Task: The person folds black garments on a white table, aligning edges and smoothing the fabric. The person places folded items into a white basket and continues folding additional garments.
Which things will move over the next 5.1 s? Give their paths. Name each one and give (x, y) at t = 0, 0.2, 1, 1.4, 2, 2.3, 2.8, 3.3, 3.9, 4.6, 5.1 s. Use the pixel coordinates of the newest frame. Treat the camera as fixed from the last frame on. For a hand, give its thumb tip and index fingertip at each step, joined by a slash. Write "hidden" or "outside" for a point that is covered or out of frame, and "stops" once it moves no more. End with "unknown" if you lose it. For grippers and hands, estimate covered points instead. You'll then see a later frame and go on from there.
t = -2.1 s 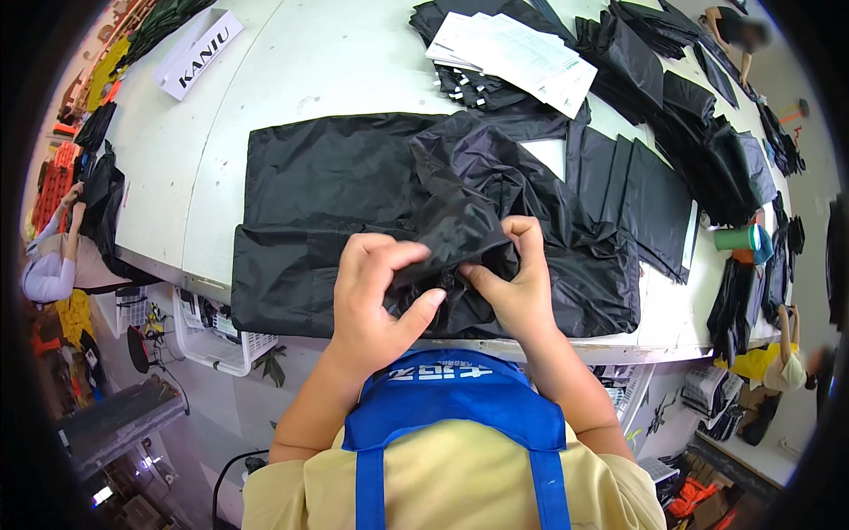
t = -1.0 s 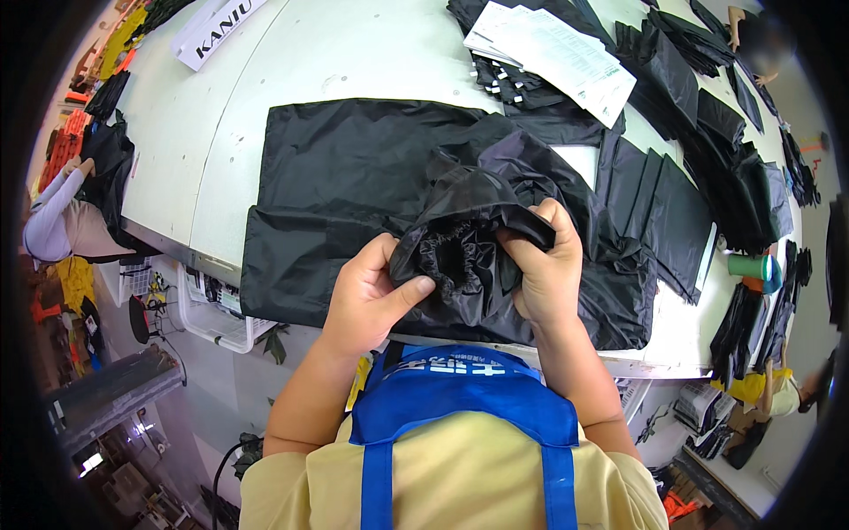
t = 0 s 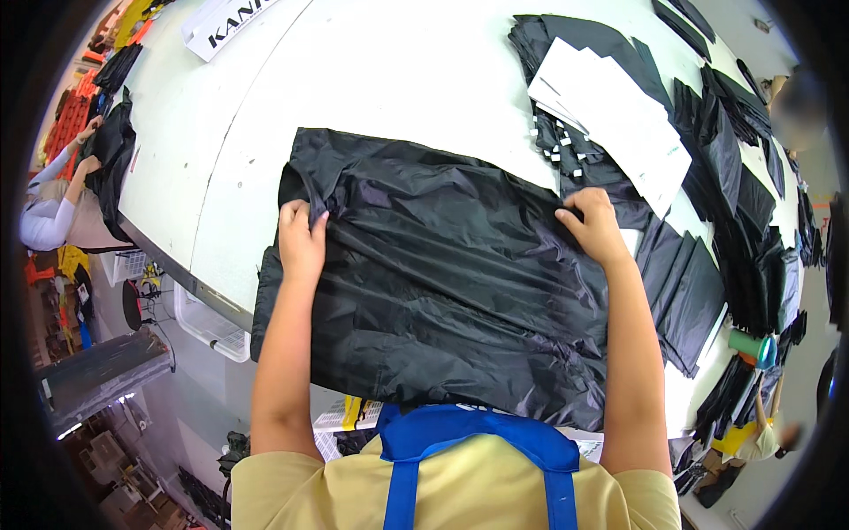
black rain jacket: (444, 278) (449, 268) (428, 277) (421, 378) (496, 390) (492, 367) (463, 368) (526, 393) (601, 378) (606, 365) (598, 366)
folded black rain pants: (714, 152) (714, 152) (714, 152) (714, 152) (714, 152) (714, 152) (714, 152) (714, 152) (714, 152) (708, 145) (713, 177)
left hand: (327, 215)/(309, 207) (297, 180)/(296, 179) (308, 146)/(312, 135) (256, 350)/(257, 347) (329, 327)/(318, 288) (352, 323)/(343, 282) (297, 315)/(277, 292) (488, 426)/(498, 350) (519, 380)/(533, 339) (503, 386)/(505, 350) (500, 386)/(506, 352)
right hand: (563, 213)/(569, 209) (580, 200)/(589, 211) (577, 235)/(585, 212) (532, 430)/(531, 428) (642, 360)/(638, 346) (638, 352)/(649, 313) (460, 386)/(494, 340) (484, 330)/(460, 296) (540, 366)/(559, 342) (713, 186)/(705, 197) (727, 207)/(724, 202)

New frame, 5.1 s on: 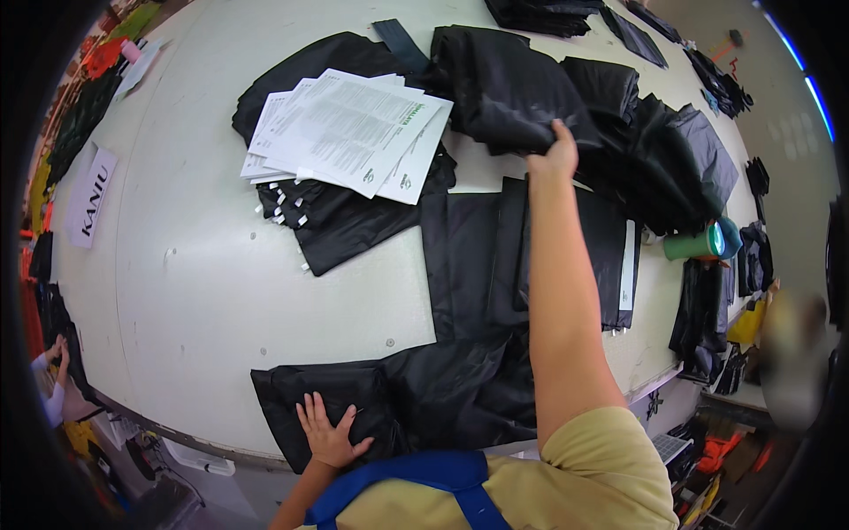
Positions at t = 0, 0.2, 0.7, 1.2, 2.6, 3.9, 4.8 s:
black rain jacket: (411, 401) (411, 409) (474, 428) (474, 428) (434, 419) (422, 440) (410, 409)
folded black rain pants: (517, 99) (579, 146) (337, 430) (344, 431) hidden hidden hidden
left hand: (371, 436)/(351, 406) (375, 430)/(358, 400) (271, 431)/(265, 401) (358, 451)/(347, 422) (360, 442)/(362, 433) (352, 473)/(349, 466) (351, 377)/(340, 350)
right hand: (552, 120)/(549, 117) (649, 154)/(642, 137) (419, 391)/(427, 364) (420, 441)/(448, 389) (405, 481)/(408, 454) (408, 497)/(395, 478) (449, 411)/(494, 398)

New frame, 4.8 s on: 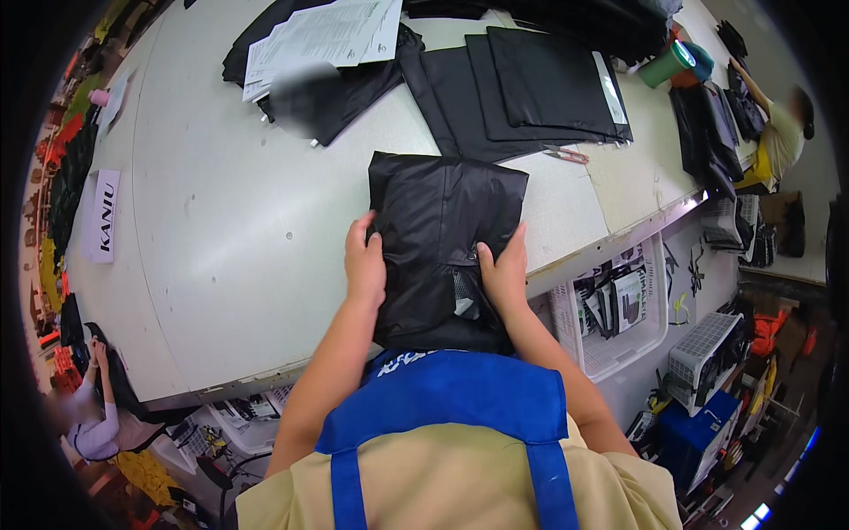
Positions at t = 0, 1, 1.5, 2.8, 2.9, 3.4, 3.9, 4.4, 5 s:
black rain jacket: (442, 245) (465, 220) (599, 176) (415, 286) (414, 288) (432, 267) (448, 302) (425, 283) (445, 260)
black pouch with clear printed front: (447, 103) (447, 103) (426, 124) (315, 229) (313, 230) (307, 231) (328, 188) (326, 162) (359, 170)
black pouch with white label: hidden hidden hidden (393, 196) (389, 199) (271, 283) stops
left hand: (376, 230)/(361, 212) (453, 271)/(454, 257) (443, 219)/(440, 176) (354, 303)/(348, 283) (351, 296)/(345, 274) (368, 321)/(362, 295) (354, 288)/(313, 268) (339, 267)/(305, 236) (350, 305)/(331, 276)
right hand: (482, 242)/(522, 221) (481, 275)/(510, 218) (600, 204)/(629, 181) (480, 283)/(414, 276) (479, 281)/(411, 283) (455, 276)/(421, 218) (399, 263)/(391, 196) (384, 238)/(401, 182) (413, 202)/(413, 181)

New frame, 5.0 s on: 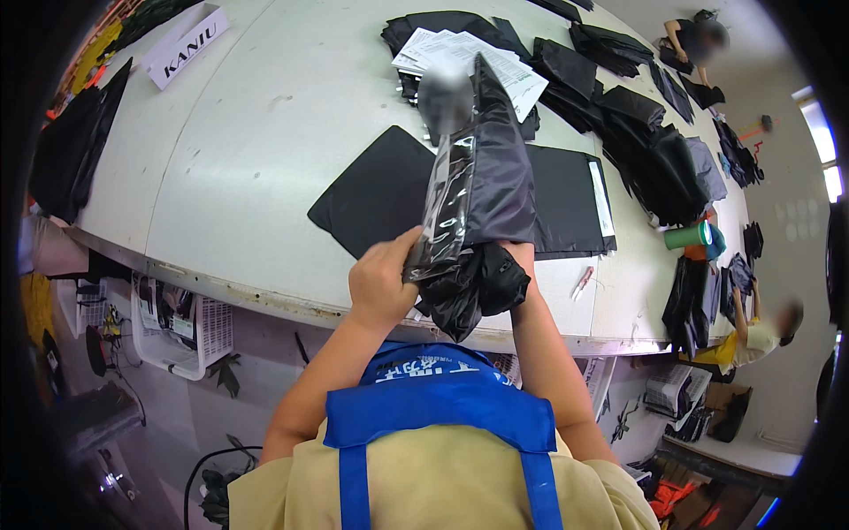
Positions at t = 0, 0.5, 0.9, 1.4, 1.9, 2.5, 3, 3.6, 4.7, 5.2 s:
black rain jacket: (475, 285) (497, 292) (491, 310) (495, 291) (445, 314) (467, 310) (475, 321) (471, 321) (438, 343) (445, 321)
black pouch with clear printed front: (478, 179) (480, 200) (482, 186) (491, 190) (433, 217) (446, 218) (436, 221) (437, 221) (434, 229) (440, 236)
left hand: (409, 267)/(418, 235) (435, 307)/(450, 291) (419, 267)/(400, 211) (426, 289)/(429, 236) (412, 271)/(440, 279) (433, 294)/(418, 263) (447, 311)/(443, 290) (454, 293)/(459, 287) (490, 298)/(488, 295) (415, 287)/(405, 266)
right hand: (487, 227)/(490, 214) (494, 230)/(497, 214) (508, 219)/(502, 199) (508, 213)/(505, 197) (442, 249)/(443, 224) (456, 252)/(455, 231) (447, 275)/(445, 267) (453, 270)/(443, 268) (437, 274)/(439, 246) (491, 260)/(496, 260)

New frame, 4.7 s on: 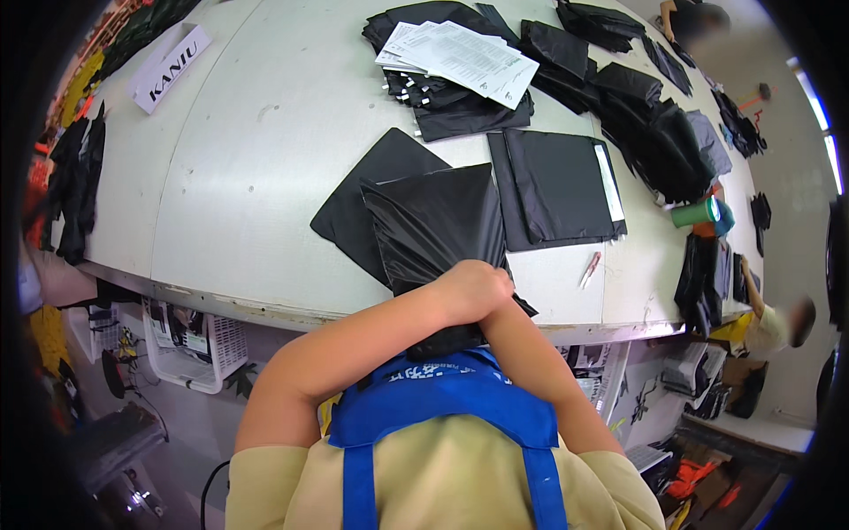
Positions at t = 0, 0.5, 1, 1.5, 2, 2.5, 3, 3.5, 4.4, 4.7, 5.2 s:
black rain jacket: (448, 343) (454, 321) (465, 327) (438, 254) (443, 256) (459, 280) (452, 273) (460, 303) hidden hidden hidden
black pouch with clear printed front: (438, 228) (444, 234) (478, 247) (484, 307) (485, 297) (507, 303) (502, 305) (502, 301) (502, 274) (501, 263) (500, 264)
left hand: (498, 296)/(496, 293) (421, 289)/(411, 267) (413, 279)/(414, 267) (435, 256)/(411, 242) (457, 281)/(448, 260) (459, 282)/(456, 285) (434, 244)/(432, 231) (454, 243)/(443, 245) (418, 298)/(411, 294) (426, 288)/(422, 272) (437, 277)/(431, 269)
right hand: (443, 274)/(444, 244) (498, 256)/(504, 255) (518, 285)/(518, 290) (483, 246)/(485, 220) (461, 251)/(459, 215) (479, 259)/(474, 231) (476, 243)/(478, 221) (466, 240)/(472, 212) (438, 300)/(431, 287) (442, 292)/(446, 262) (443, 304)/(440, 287)

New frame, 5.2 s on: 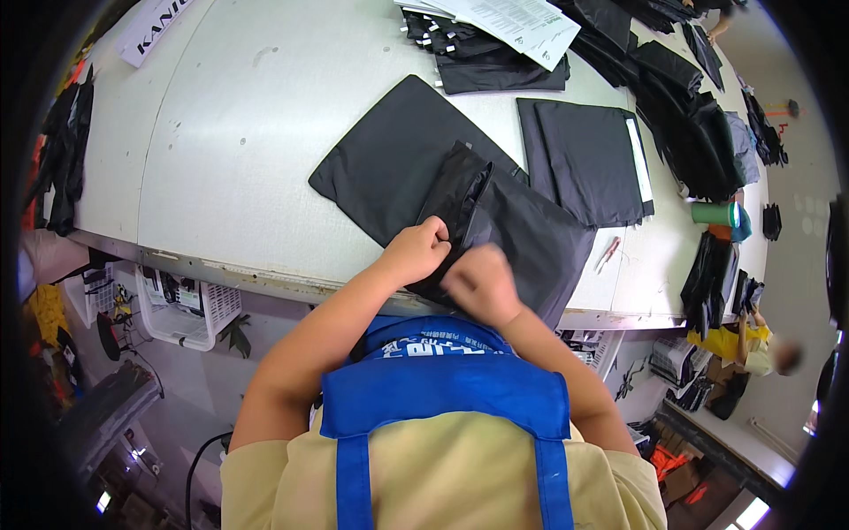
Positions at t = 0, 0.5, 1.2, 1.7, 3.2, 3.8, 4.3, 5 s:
black pouch with clear printed front: (517, 238) (515, 235) (560, 275) (590, 416) hidden hidden hidden hidden
crumpled black garment: hidden hidden hidden hidden (359, 418) (346, 423) (336, 499) (291, 497)
left hand: (446, 247)/(441, 237) (438, 260)/(438, 241) (495, 310)/(505, 251) (527, 416)/(567, 391) (393, 406)/(380, 408) (364, 433)/(368, 433) outside (233, 450)/(226, 424)
right hand: (452, 279)/(451, 260) (451, 266)/(447, 259) (494, 304)/(556, 271) (594, 456)/(602, 450) (484, 248)/(480, 232) (391, 327)/(393, 287) (350, 462)/(340, 465) unknown

